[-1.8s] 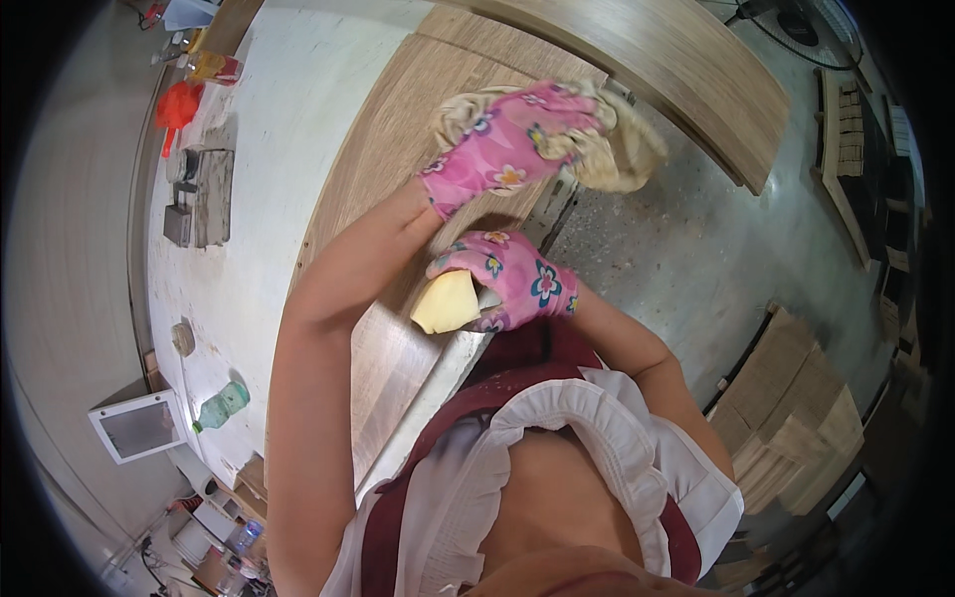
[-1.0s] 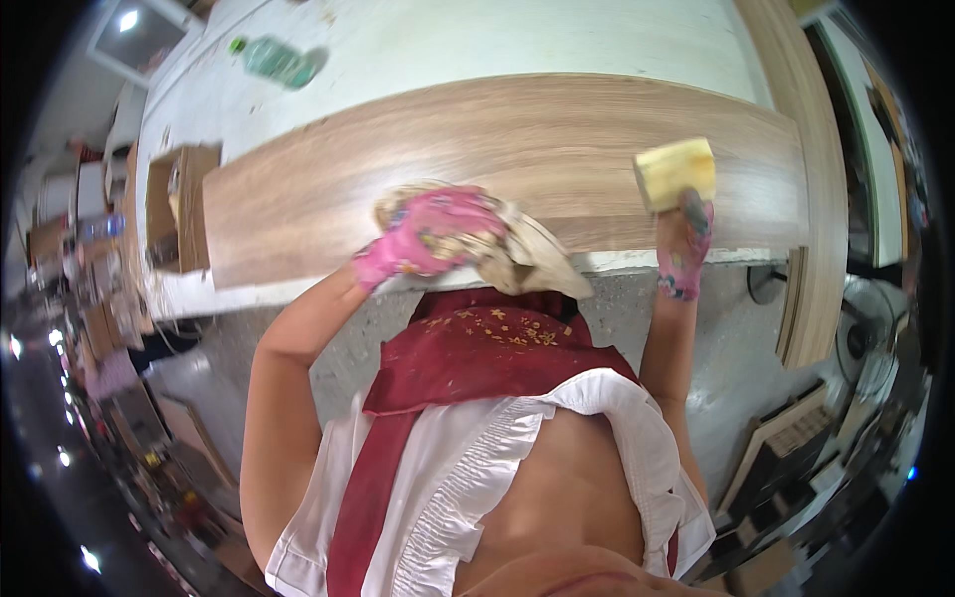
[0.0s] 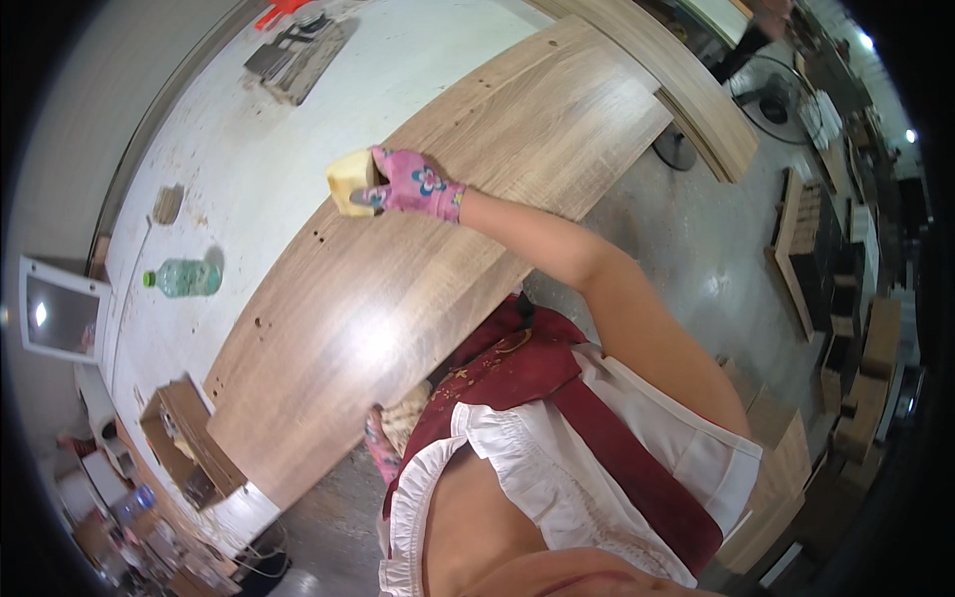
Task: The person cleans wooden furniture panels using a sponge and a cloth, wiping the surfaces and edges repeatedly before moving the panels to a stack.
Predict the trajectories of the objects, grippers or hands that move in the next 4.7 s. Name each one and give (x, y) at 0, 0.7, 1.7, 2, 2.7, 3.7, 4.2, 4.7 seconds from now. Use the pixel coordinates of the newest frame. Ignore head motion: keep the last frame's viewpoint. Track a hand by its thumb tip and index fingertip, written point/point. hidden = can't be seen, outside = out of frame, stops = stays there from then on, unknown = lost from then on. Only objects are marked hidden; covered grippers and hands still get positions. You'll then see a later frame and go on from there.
yellow sponge: (351, 182) (583, 31) (686, 116) (724, 128) (807, 291) (803, 260) (773, 185) (762, 138)
beige cloth: (404, 416) (415, 405) (435, 418) (475, 416) (668, 200) (665, 161) (689, 180) (707, 265)
long wood-grain panel: (425, 284) (508, 193) (564, 247) (622, 238) (683, 145) (698, 96) (702, 70) (657, 54)
left hand: (366, 417)/(376, 406) (408, 344)/(413, 341) (456, 331)/(458, 327) (481, 333)/(481, 328) (669, 166)/(664, 172) (665, 124)/(655, 119) (690, 152)/(691, 145) (725, 323)/(699, 279)
right hand: (355, 199)/(376, 168) (583, 34)/(601, 33) (699, 124)/(690, 120) (734, 140)/(725, 141) (813, 291)/(805, 287) (810, 262)/(799, 258) (781, 181)/(770, 179) (764, 140)/(758, 142)

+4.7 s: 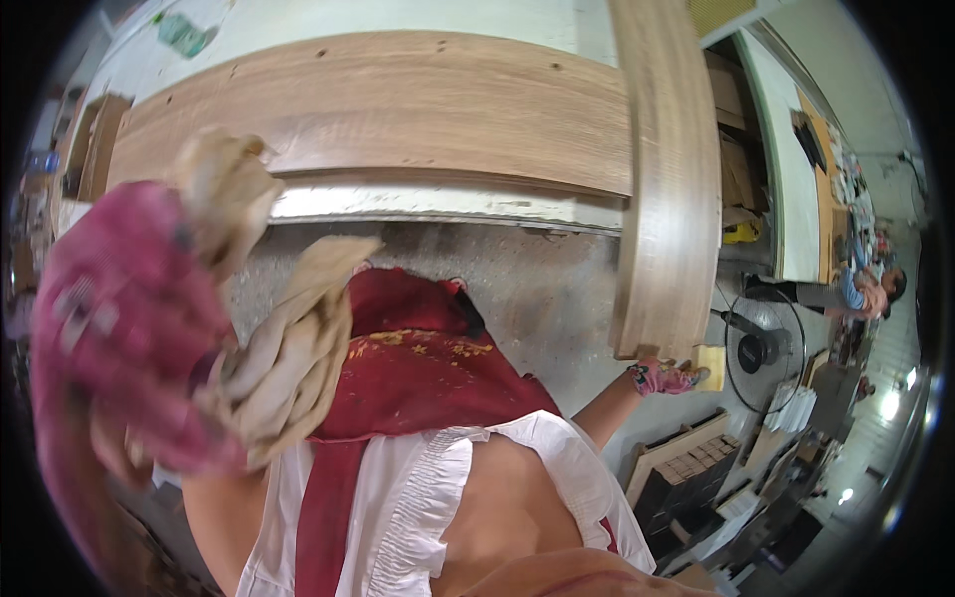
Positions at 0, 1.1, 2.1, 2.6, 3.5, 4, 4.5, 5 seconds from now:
yellow sponge: (709, 367) (468, 78) (234, 53) (104, 183) (128, 92) (261, 36) (362, 14) (423, 19)
beige cloth: (269, 328) (91, 283) (167, 147) (206, 156) (173, 148) (174, 146) (180, 146) (313, 110)
long wood-grain panel: (380, 107) (380, 107) (368, 119) (354, 94) (371, 147) (370, 165) (369, 157) (392, 152)
left hand: (180, 365)/(202, 306) (79, 387)/(69, 343) (211, 138)/(202, 107) (221, 138)/(229, 121) (194, 154)/(193, 130) (196, 172)/(200, 132) (191, 181)/(204, 146) (299, 163)/(345, 136)
right hand: (706, 370)/(703, 366) (462, 88)/(487, 72) (234, 46)/(238, 50) (106, 192)/(110, 166) (124, 100)/(138, 87) (244, 47)/(275, 37) (355, 33)/(384, 29) (427, 38)/(461, 35)

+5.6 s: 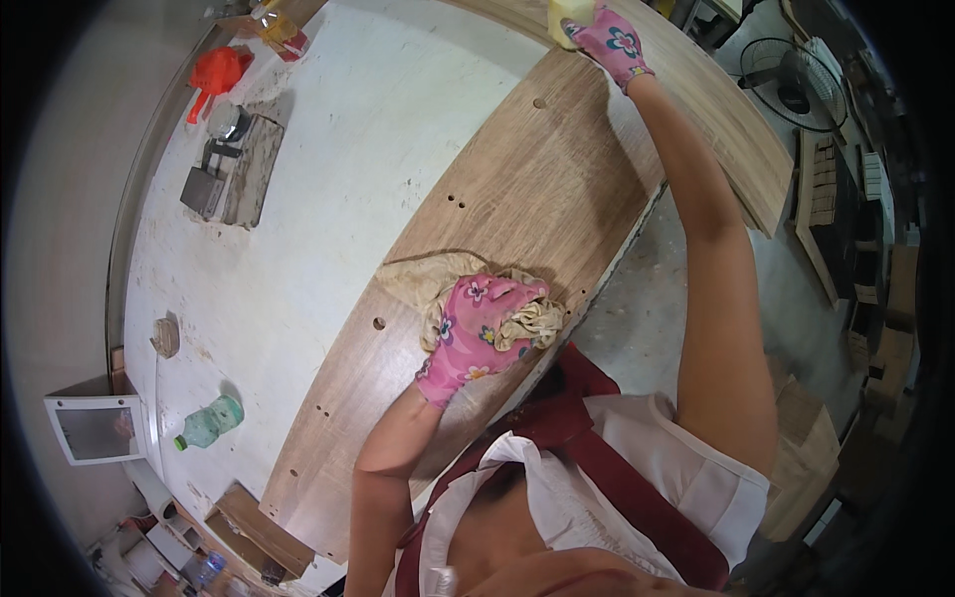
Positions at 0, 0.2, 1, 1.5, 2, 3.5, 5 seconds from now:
yellow sponge: (567, 19) (559, 35) (571, 16) (678, 101) (699, 137) (625, 276) (422, 499)
beige cloth: (470, 298) (471, 298) (475, 303) (476, 303) (471, 297) (385, 265) (282, 490)
long wood-grain panel: (470, 261) (471, 260) (465, 255) (475, 252) (515, 248) (484, 274) (369, 460)
left hand: (523, 346)/(538, 292) (526, 345)/(544, 291) (524, 367)/(553, 316) (521, 366)/(541, 315) (487, 317)/(478, 266) (385, 253)/(366, 232) (282, 491)/(266, 472)
right hand: (571, 25)/(584, 22) (550, 45)/(572, 38) (574, 28)/(593, 26) (677, 107)/(696, 110) (685, 145)/(708, 146) (618, 297)/(640, 258) (424, 514)/(417, 494)

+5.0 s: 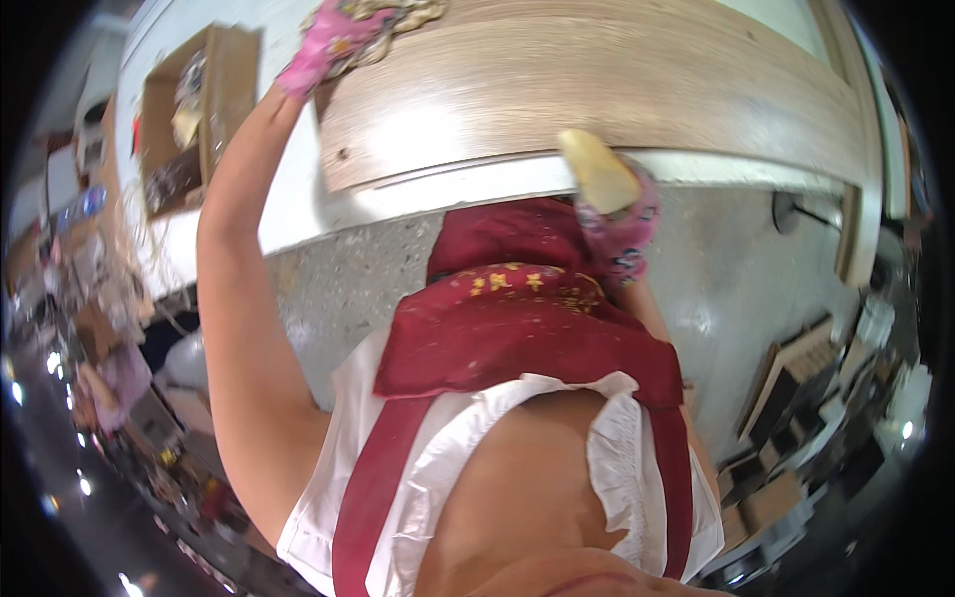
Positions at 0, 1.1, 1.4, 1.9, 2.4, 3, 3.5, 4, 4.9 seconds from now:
yellow sponge: (598, 170) (722, 174) (700, 115) (764, 97) (733, 96) (740, 107) (791, 138) (772, 135) (819, 224)
beige cloth: (380, 27) (387, 16) (387, 24) (321, 80) (341, 47) (310, 65) (654, 16) (825, 77) (816, 174)
long wood-grain panel: (575, 82) (573, 81) (569, 63) (553, 68) (598, 97) (554, 95) (726, 97) (749, 97) (782, 105)
left hand: (381, 27)/outside (381, 18)/outside (433, 44)/(436, 1) (349, 95)/(340, 65) (346, 31)/(336, 11) (301, 49)/(291, 42) (663, 10)/outside (834, 82)/(836, 73) (813, 184)/(833, 188)
right hand: (562, 196)/(599, 159) (687, 181)/(730, 168) (685, 130)/(725, 119) (756, 109)/(773, 99) (726, 112)/(746, 103) (747, 123)/(762, 112) (782, 146)/(797, 137) (761, 158)/(783, 129) (822, 230)/(822, 215)

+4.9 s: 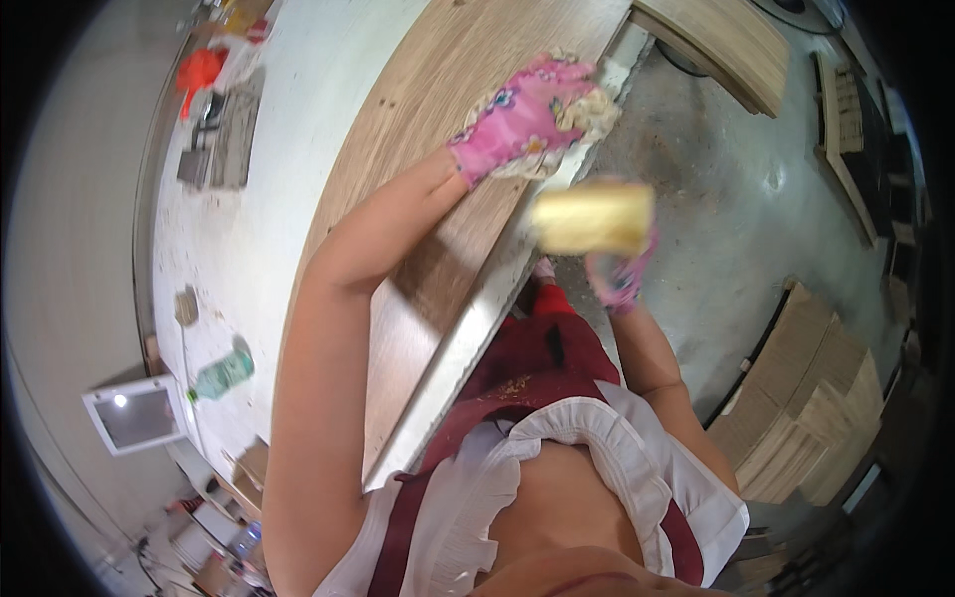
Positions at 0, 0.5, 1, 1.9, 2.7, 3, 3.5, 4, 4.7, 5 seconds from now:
yellow sponge: (592, 219) (428, 171) (408, 187) (295, 215) (267, 283) (259, 298) (167, 244) (547, 215) (470, 204) (306, 324)
beige cloth: (560, 119) (391, 436) (352, 508) (323, 475) (342, 507) (343, 517) (300, 524) (350, 543) (354, 536) (337, 406)
long wood-grain panel: (433, 164) (361, 358) (349, 371) (384, 320) (389, 307) (377, 318) (292, 389) (345, 459) (368, 351) (344, 411)
left hand: (574, 132)/(594, 89) (409, 446)/(402, 413) (345, 512)/(331, 505) (314, 476)/(302, 468) (335, 505)/(323, 497) (331, 508)/(318, 501) (291, 523)/(284, 519) (328, 548)/(317, 540) (347, 531)/(337, 525) (358, 398)/(326, 381)
right hand: (594, 233)/(595, 185) (455, 194)/(448, 170) (417, 205)/(416, 175) (293, 232)/(313, 196) (268, 297)/(281, 261) (262, 305)/(273, 265) (151, 244)/(156, 193) (544, 307)/(581, 168) (480, 223)/(464, 185) (316, 347)/(305, 307)

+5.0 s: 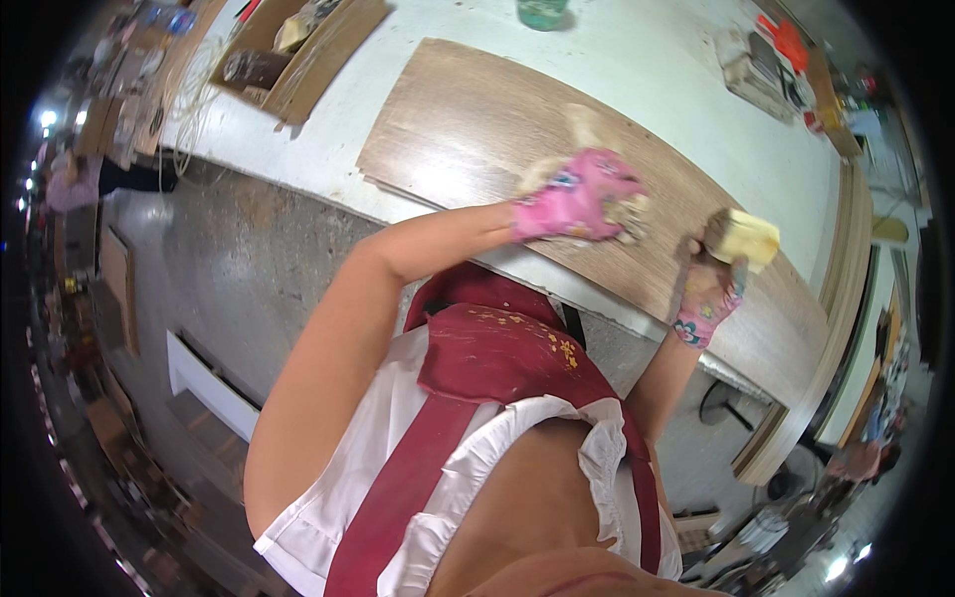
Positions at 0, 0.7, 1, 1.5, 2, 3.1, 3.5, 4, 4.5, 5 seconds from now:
yellow sponge: (743, 239) (358, 153) (463, 5) (390, 106) (444, 29) (644, 96) (814, 309) (821, 303) (826, 331) (782, 427)
beige cloth: (589, 187) (633, 182) (597, 216) (643, 191) (621, 234) (625, 275) (684, 281) (742, 319) stops
long wood-grain panel: (582, 194) (587, 171) (567, 164) (563, 164) (572, 180) (677, 235) (717, 278) (751, 302) (752, 304) (755, 322)
left hand: (618, 228)/(638, 192) (634, 243)/(655, 207) (634, 244)/(655, 209) (646, 252)/(669, 215) (639, 271)/(671, 241) (609, 289)/(652, 293) (648, 306)/(691, 315) (720, 341)/(745, 347) (722, 348)/(746, 345) (721, 339)/(746, 343)
right hand: (744, 261)/(739, 225) (381, 165)/(386, 135) (455, 22)/(483, 11) (388, 124)/(425, 105) (441, 50)/(470, 34) (639, 120)/(659, 121) (805, 294)/(809, 304) (814, 305)/(814, 315) (829, 335)/(826, 343) (781, 426)/(777, 437)

